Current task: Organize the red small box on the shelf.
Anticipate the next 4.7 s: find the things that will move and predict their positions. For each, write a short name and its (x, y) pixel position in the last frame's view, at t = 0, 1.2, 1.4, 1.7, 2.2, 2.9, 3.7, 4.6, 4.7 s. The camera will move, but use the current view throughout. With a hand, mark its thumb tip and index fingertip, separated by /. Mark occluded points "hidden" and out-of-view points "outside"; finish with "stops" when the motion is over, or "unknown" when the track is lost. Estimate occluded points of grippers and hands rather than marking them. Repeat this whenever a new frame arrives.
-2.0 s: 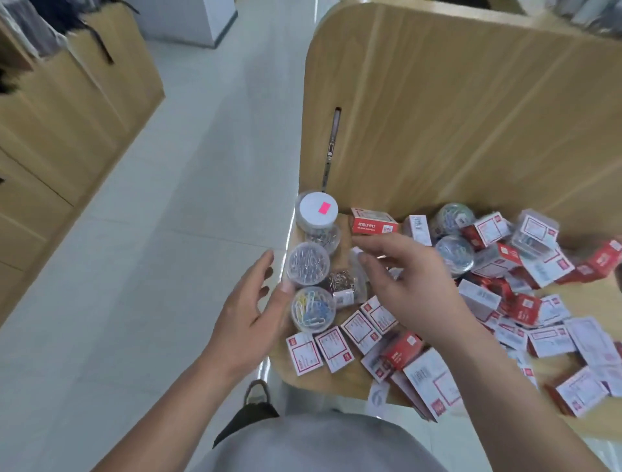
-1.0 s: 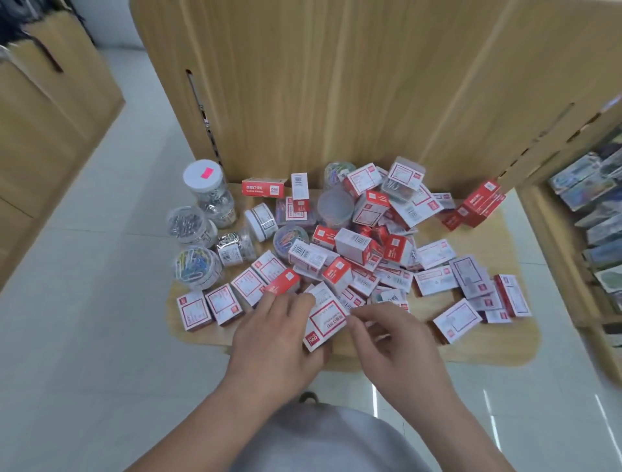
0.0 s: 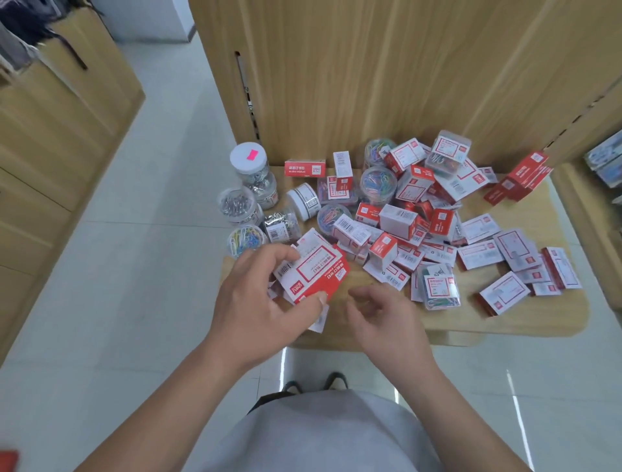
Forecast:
large red and white staple box: (312, 268) (585, 192) (564, 199) (557, 203) (557, 203) hidden hidden hidden hidden
large red and white staple box: (462, 180) (462, 180) (462, 180) (462, 180) (462, 180) (462, 180) (495, 164) (544, 216) (559, 211)
clear square box of clips: (449, 153) (449, 153) (449, 153) (449, 153) (449, 153) (449, 153) (464, 159) (521, 216) (522, 212)
left hand: (321, 302)/(298, 262) (533, 239)/(520, 215) (526, 248)/(506, 227) (555, 270)/(541, 232) (539, 306)/(522, 269) (461, 227)/(447, 210) (471, 177)/(468, 147) (538, 234)/(520, 202) (546, 226)/(516, 202)
right hand: (345, 301)/(348, 297) (593, 186)/(582, 199) (575, 188)/(556, 207) (602, 206)/(587, 212) (552, 273)/(550, 250) (534, 198)/(528, 192) (505, 155)/(524, 143) (576, 210)/(580, 203) (587, 198)/(586, 194)

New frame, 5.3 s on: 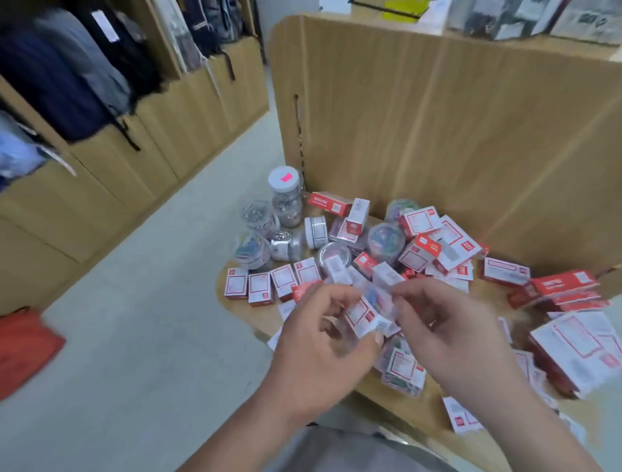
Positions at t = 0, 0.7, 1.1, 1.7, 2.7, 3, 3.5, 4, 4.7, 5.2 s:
clear square box of clips: (367, 313) (285, 274) (284, 268) (279, 277) stops
small red and white box: hidden hidden hidden (364, 305) (347, 320) (283, 310) (254, 283) (307, 297) stops
small red and white box: hidden hidden hidden (388, 278) (387, 274) (374, 261) (288, 259) stops
left hand: (378, 334)/(364, 302) (280, 290)/(279, 279) (306, 298)/(315, 285) (292, 327)/(297, 313) (337, 327)/(353, 303) (286, 329)/(284, 298) (252, 303)/(254, 283) (298, 312)/(302, 301) (310, 344)/(322, 332) (388, 382)/(399, 345)
right hand: (396, 306)/(392, 301) (343, 290)/(345, 283) (332, 275)/(344, 259) (327, 338)/(326, 336) (391, 288)/(401, 281) (378, 277)/(383, 254) (293, 281)/(286, 267) (337, 299)/(332, 293) (343, 329)/(352, 325) (400, 392)/(419, 342)

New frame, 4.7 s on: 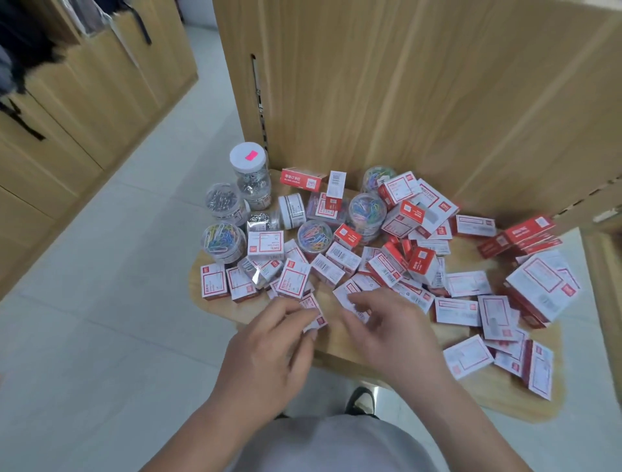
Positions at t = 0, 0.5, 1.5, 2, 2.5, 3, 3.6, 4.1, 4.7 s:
clear square box of clips: hidden (410, 336) (288, 265) (272, 200) (266, 199) stops
large red and white staple box: (302, 179) (302, 179) (302, 179) (302, 179) (302, 179) (296, 178) (372, 130) (419, 211) (432, 283)
small red and white box: (335, 189) (335, 189) (335, 189) (335, 189) (335, 189) (335, 189) (335, 189) (342, 170) hidden
left hand: (309, 331)/(320, 317) (388, 350)/(392, 313) (270, 274)/(280, 259) (229, 238)/(201, 198) (229, 225)/(207, 188) (239, 216)/(227, 187) (290, 191)/(290, 180) (346, 177)/(341, 156) (312, 320)/(326, 307)
right hand: (340, 309)/(347, 304) (401, 357)/(410, 306) (300, 257)/(304, 244) (278, 184)/(288, 192) (310, 174)/(316, 176) (305, 186)/(308, 179) (375, 123)/(383, 135) (425, 209)/(427, 215) (443, 284)/(440, 280)

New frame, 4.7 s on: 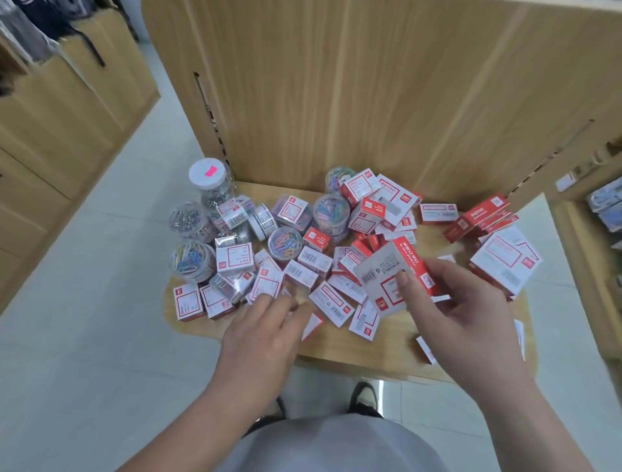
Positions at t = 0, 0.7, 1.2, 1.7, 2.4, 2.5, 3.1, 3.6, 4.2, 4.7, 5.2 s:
large red and white staple box: (394, 275) (479, 314) (527, 333) (505, 330) (518, 329) stops
small red and white box: hidden (395, 258) (395, 258) (395, 258) (390, 259) (384, 259) (425, 242) (455, 216) (440, 186) (327, 156) (299, 166)
small red and white box: (367, 215) (367, 215) (367, 215) (367, 215) (367, 215) (367, 215) (372, 210) (376, 205) (385, 189) (266, 158) (269, 182)
left hand: (291, 327)/(304, 312) (349, 346)/(349, 319) (453, 364)/(457, 321) (464, 341)/(436, 300) (361, 359)/(355, 327) (365, 359)/(358, 327) (371, 248)/(372, 211) (403, 204)/(376, 196) (404, 197)/(393, 182) (263, 169)/(278, 140) (266, 181)/(270, 161)
right hand: (405, 275)/(402, 272) (498, 315)/(492, 312) (567, 333)/(542, 335) (520, 330)/(525, 317) (391, 282)/(395, 247) (381, 279)/(386, 243) (424, 250)/(441, 229) (451, 223)/(467, 201) (434, 192)/(450, 171) (314, 159)/(329, 142) (282, 174)/(301, 158)

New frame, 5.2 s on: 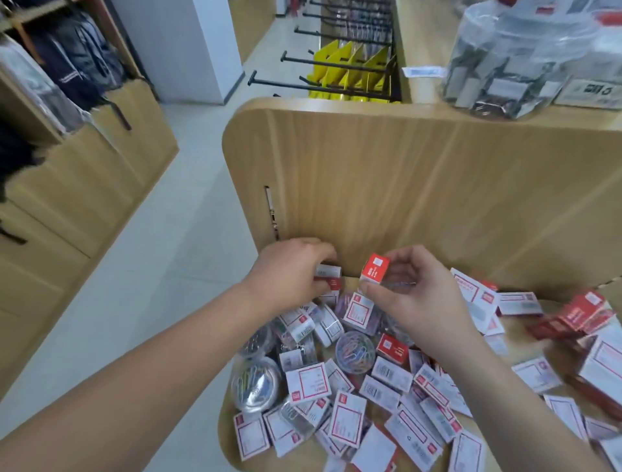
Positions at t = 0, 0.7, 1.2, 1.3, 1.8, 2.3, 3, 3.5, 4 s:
small red and white box: (373, 272) (322, 264) stops
large red and white box with staple picture: hidden hidden (470, 299) (472, 299) outside outside (602, 410) outside outside
flat red and white staple box: hidden hidden hidden hidden (467, 311) (453, 301) (516, 307) (463, 311) (463, 311)
left hand: (331, 282)/(334, 259) (297, 281)/(297, 263) (446, 329)/(430, 283) (437, 326)/(426, 280) (503, 343)/(483, 304) (465, 333)/(475, 309) (596, 344)/(561, 311) outside (550, 453)/(544, 413)
right hand: (360, 286)/(381, 268) (365, 284)/(372, 267) (460, 327)/(478, 294) (459, 321)/(476, 291) outside (612, 375)/outside outside outside outside

